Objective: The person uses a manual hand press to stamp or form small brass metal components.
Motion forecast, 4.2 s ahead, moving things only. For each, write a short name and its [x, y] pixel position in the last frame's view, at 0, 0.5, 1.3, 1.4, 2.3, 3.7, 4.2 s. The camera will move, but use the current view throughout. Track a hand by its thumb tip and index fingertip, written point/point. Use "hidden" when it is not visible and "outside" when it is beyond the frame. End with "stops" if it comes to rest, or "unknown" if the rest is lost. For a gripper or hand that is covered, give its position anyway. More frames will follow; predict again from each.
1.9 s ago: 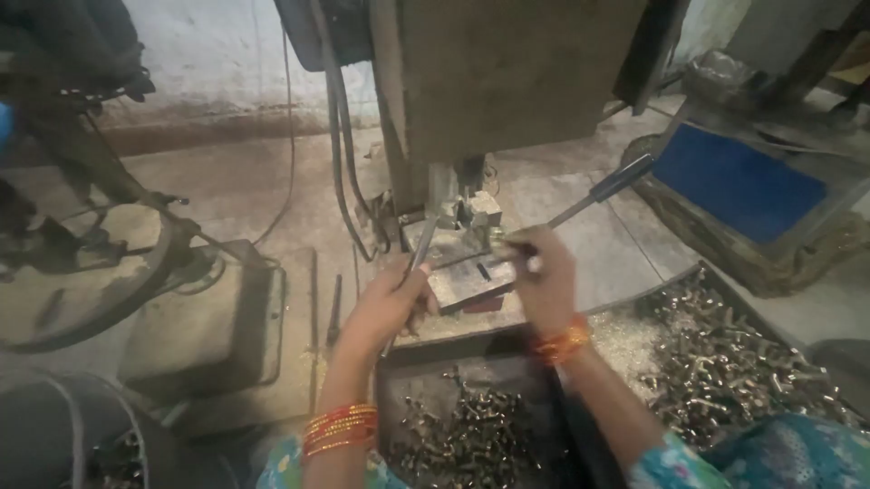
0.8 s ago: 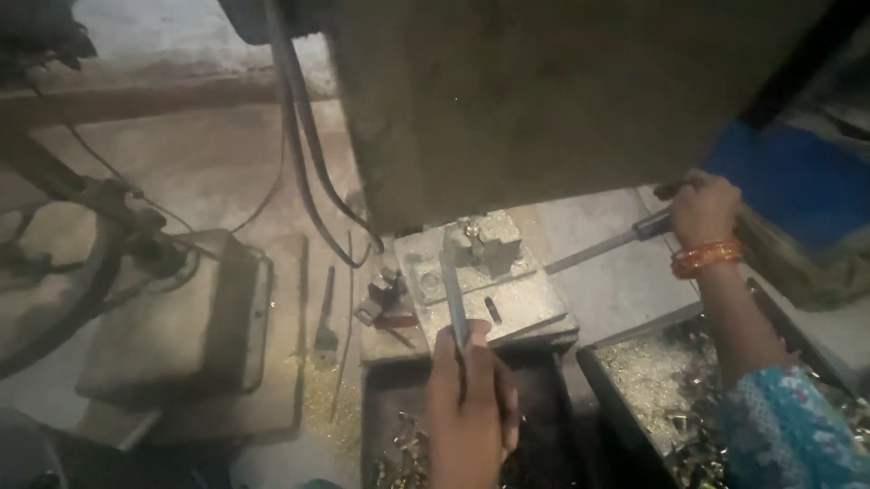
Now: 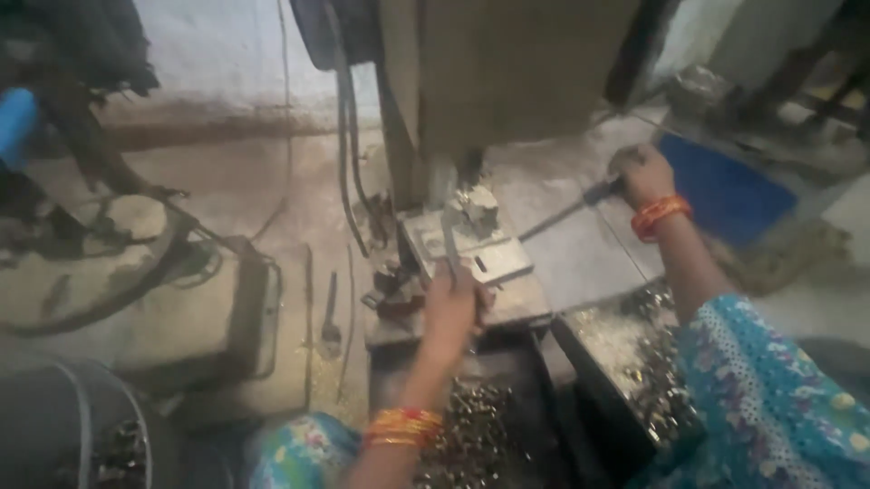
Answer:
steel clamp handle rod: [451, 253] [429, 252] [432, 255] [431, 254] [434, 253] [424, 260] [450, 263]
small brass fitting: hidden hidden hidden hidden hidden [475, 233] [488, 251]
left hand: [463, 265]/[469, 274] [438, 271]/[446, 273] [441, 272]/[445, 274] [440, 273]/[445, 275] [445, 272]/[449, 274] [430, 276]/[429, 286] [465, 271]/[474, 286]
right hand: [620, 177]/[615, 165] [638, 375]/[647, 366] [628, 354]/[634, 343] [623, 366]/[643, 353] [599, 345]/[610, 341] [482, 251]/[481, 238] [519, 195]/[525, 173]

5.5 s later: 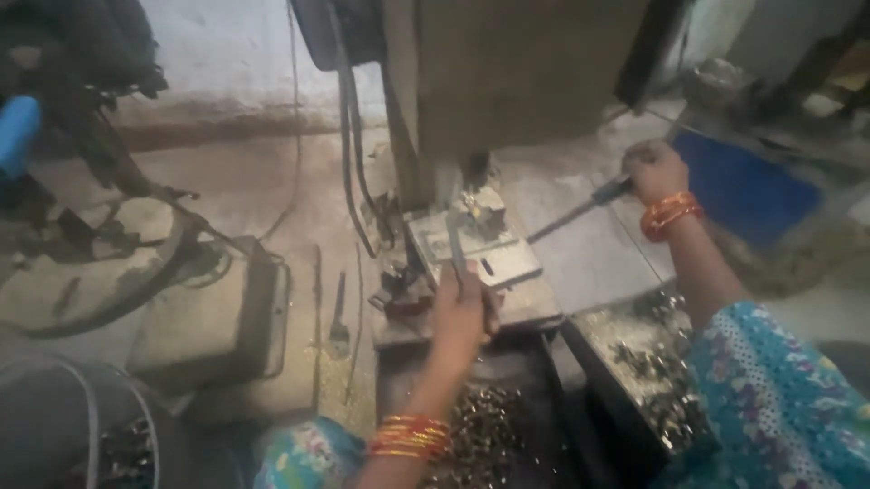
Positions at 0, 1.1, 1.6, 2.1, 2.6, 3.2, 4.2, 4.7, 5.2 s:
long press lever with dark grip: [595, 200] [589, 197] [589, 197] [584, 208] [582, 229] [581, 180] stops
steel clamp handle rod: [457, 254] [425, 241] [438, 249] [449, 250] [446, 241] [443, 225] [432, 229] stops
small brass fitting: hidden [572, 241] [466, 202] [460, 184] stops
left hand: [472, 268]/[481, 281] [428, 262]/[431, 272] [452, 269]/[466, 301] [465, 274]/[472, 261] [461, 265]/[466, 259] [452, 246]/[461, 256] [435, 251]/[443, 248] [441, 250]/[446, 250] [433, 248]/[436, 269]
right hand: [634, 164]/[633, 153] [575, 247]/[578, 233] [474, 226]/[469, 215] [622, 162]/[618, 156] [624, 198]/[610, 196] [632, 152]/[633, 142] [616, 338]/[634, 328] [605, 329]/[611, 319] [598, 246]/[603, 237]

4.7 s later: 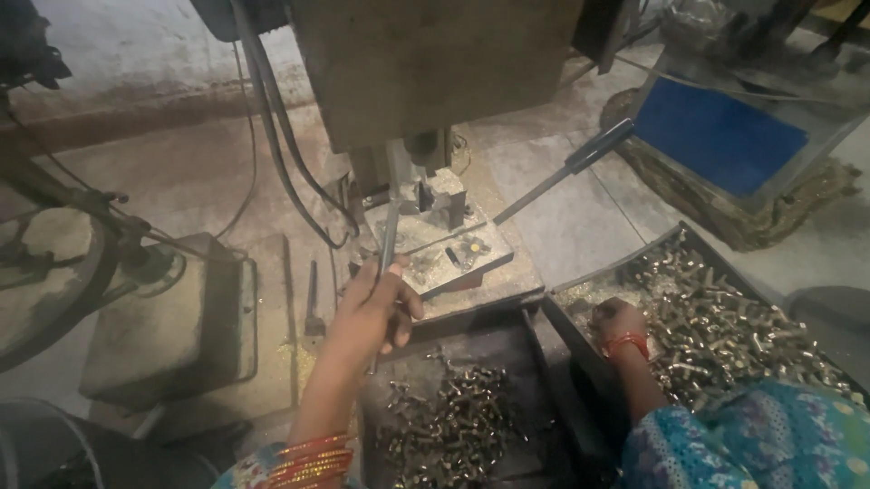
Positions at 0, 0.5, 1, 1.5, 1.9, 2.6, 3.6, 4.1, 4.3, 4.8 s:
long press lever with dark grip: [565, 170] [565, 170] [565, 170] [570, 173] [559, 189] [554, 162] [551, 166] [551, 166] [551, 166] [563, 175]
steel clamp handle rod: [389, 239] [385, 237] [375, 244] [420, 247] [404, 234] [396, 221] [380, 235] [377, 237] [391, 236] [415, 234]
small brass fitting: hidden [582, 233] [414, 197] [416, 180] [416, 180] [416, 180] [416, 180] hidden hidden hidden
small brass fitting: hidden hidden hidden hidden hidden hidden [572, 233] [420, 187] [417, 186] [419, 174]
left hand: [395, 268]/[405, 263] [388, 264]/[396, 285] [382, 268]/[392, 275] [440, 266]/[456, 283] [425, 263]/[432, 254] [408, 243]/[418, 257] [385, 256]/[394, 261] [386, 256]/[392, 277] [403, 259]/[413, 283] [433, 260]/[441, 250]
right hand: [596, 314]/[602, 303] [584, 236]/[589, 225] [434, 223]/[425, 206] [614, 105]/[623, 102] [611, 144]/[608, 137] [613, 137]/[616, 117] [583, 224]/[586, 213] [429, 214]/[431, 197] [424, 208]/[445, 181] [596, 125]/[595, 118]

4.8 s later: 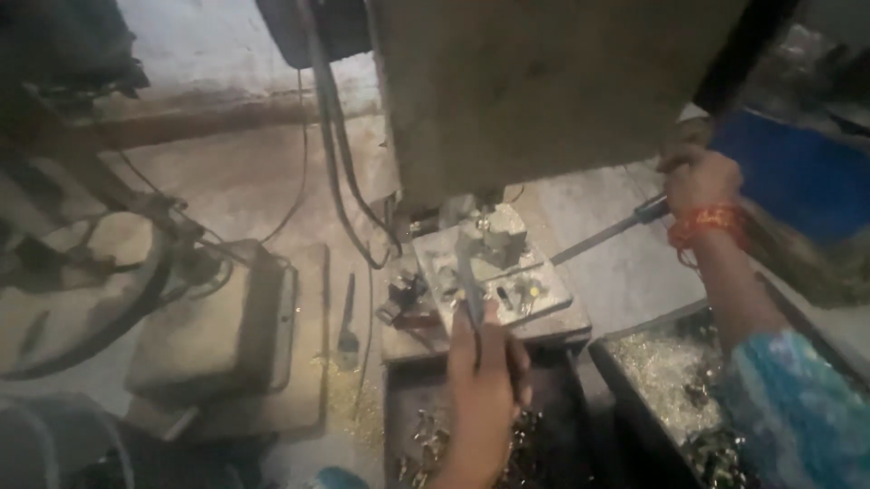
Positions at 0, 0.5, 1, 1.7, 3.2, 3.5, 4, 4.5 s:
long press lever with dark grip: [632, 220] [619, 248] [630, 197] [627, 211] stops
steel clamp handle rod: [470, 288] [460, 285] [456, 269] [437, 284] [443, 278] [444, 277] [442, 279] [432, 280]
small brass fitting: [527, 292] [527, 292] [527, 292] [498, 308] hidden hidden hidden hidden
small brass fitting: hidden hidden hidden hidden hidden hidden [657, 301] [537, 262]
left hand: [490, 321]/[498, 307] [479, 314]/[488, 301] [466, 300]/[470, 305] [462, 310]/[469, 288] [451, 324]/[453, 305] [449, 322]/[453, 305] [448, 316]/[451, 309] [435, 312]/[446, 305]
right hand: [674, 167]/[673, 159] [668, 209]/[654, 206] [679, 148]/[682, 134] [505, 325]/[491, 276] [683, 373]/[697, 366] [689, 363]/[691, 351] [648, 304]/[661, 296] [551, 286]/[542, 263]

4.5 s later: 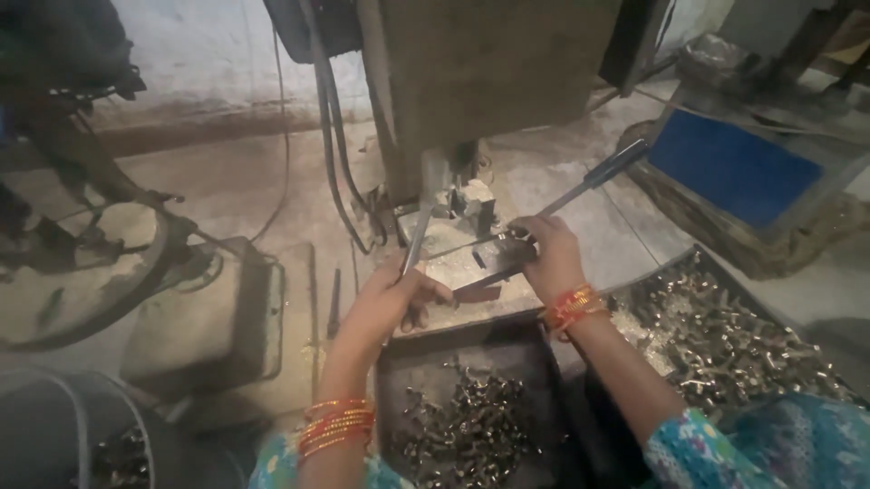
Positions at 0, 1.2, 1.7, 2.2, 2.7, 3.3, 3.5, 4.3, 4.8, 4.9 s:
long press lever with dark grip: [585, 185] [582, 189] [577, 208] [584, 177] [567, 171] [567, 171] [567, 171] [567, 171] [571, 193] [573, 201]
steel clamp handle rod: [416, 242] [446, 241] [440, 224] [443, 238] [408, 221] [407, 221] [405, 224] [434, 231] [429, 220] [429, 222]
small brass fitting: [510, 235] [442, 255] stops
small brass fitting: hidden hidden hidden hidden hidden [595, 243] [516, 227] [442, 179] stops
left hand: [419, 268]/[429, 265] [466, 265]/[477, 275] [453, 242]/[451, 233] [456, 256]/[464, 263] [410, 246]/[419, 239] [406, 250]/[414, 238] [405, 249]/[417, 253] [452, 251]/[471, 266] [445, 244]/[445, 229] [441, 248]/[442, 233]
right hand: [521, 250]/[513, 230] [614, 147]/[619, 141] [615, 178]/[609, 179] [623, 141]/[626, 129] [606, 304]/[606, 296] [590, 244]/[595, 238] [519, 227]/[521, 216] [561, 115]/[577, 85] [620, 157]/[614, 148] [620, 167]/[611, 162]

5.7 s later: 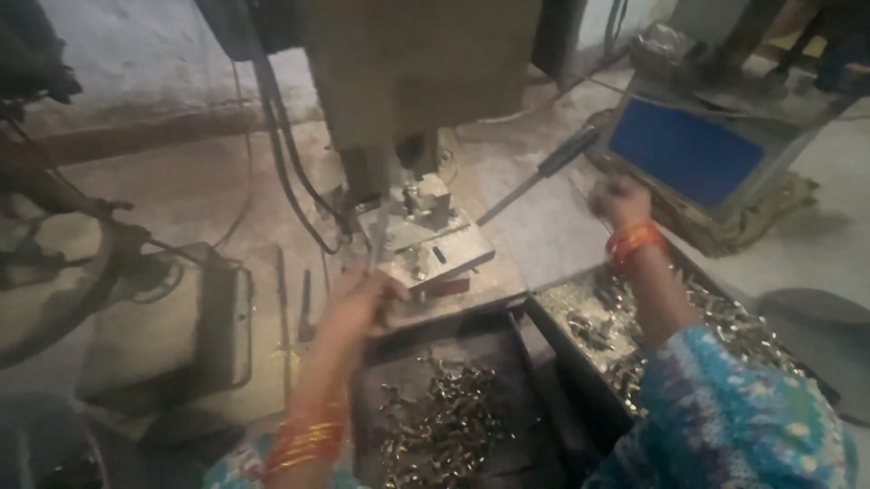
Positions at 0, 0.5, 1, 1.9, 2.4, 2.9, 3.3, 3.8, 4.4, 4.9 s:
steel clamp handle rod: [378, 240] [372, 229] [373, 232] [413, 242] [403, 222] [396, 222] [370, 231] stops
small brass fitting: hidden hidden [561, 234] [412, 182] [412, 182] [412, 182] [412, 182] hidden hidden hidden
small brass fitting: hidden hidden hidden hidden hidden hidden hidden hidden [535, 222] [413, 213]
left hand: [385, 269]/[394, 275] [372, 256]/[383, 248] [372, 259]/[385, 259] [435, 266]/[435, 252] [422, 252]/[423, 234] [414, 244]/[435, 260] [375, 259]/[388, 275] [375, 260]/[383, 252] [376, 254]/[387, 251] [371, 251]/[381, 248]
right hand: [595, 192]/[594, 186] [566, 319]/[573, 317] [557, 237]/[565, 220] [527, 129]/[547, 92] [582, 149]/[570, 144] [569, 131]/[572, 125] [585, 191]/[584, 182] [571, 328]/[578, 321] [550, 213]/[541, 206] [428, 230]/[426, 212]

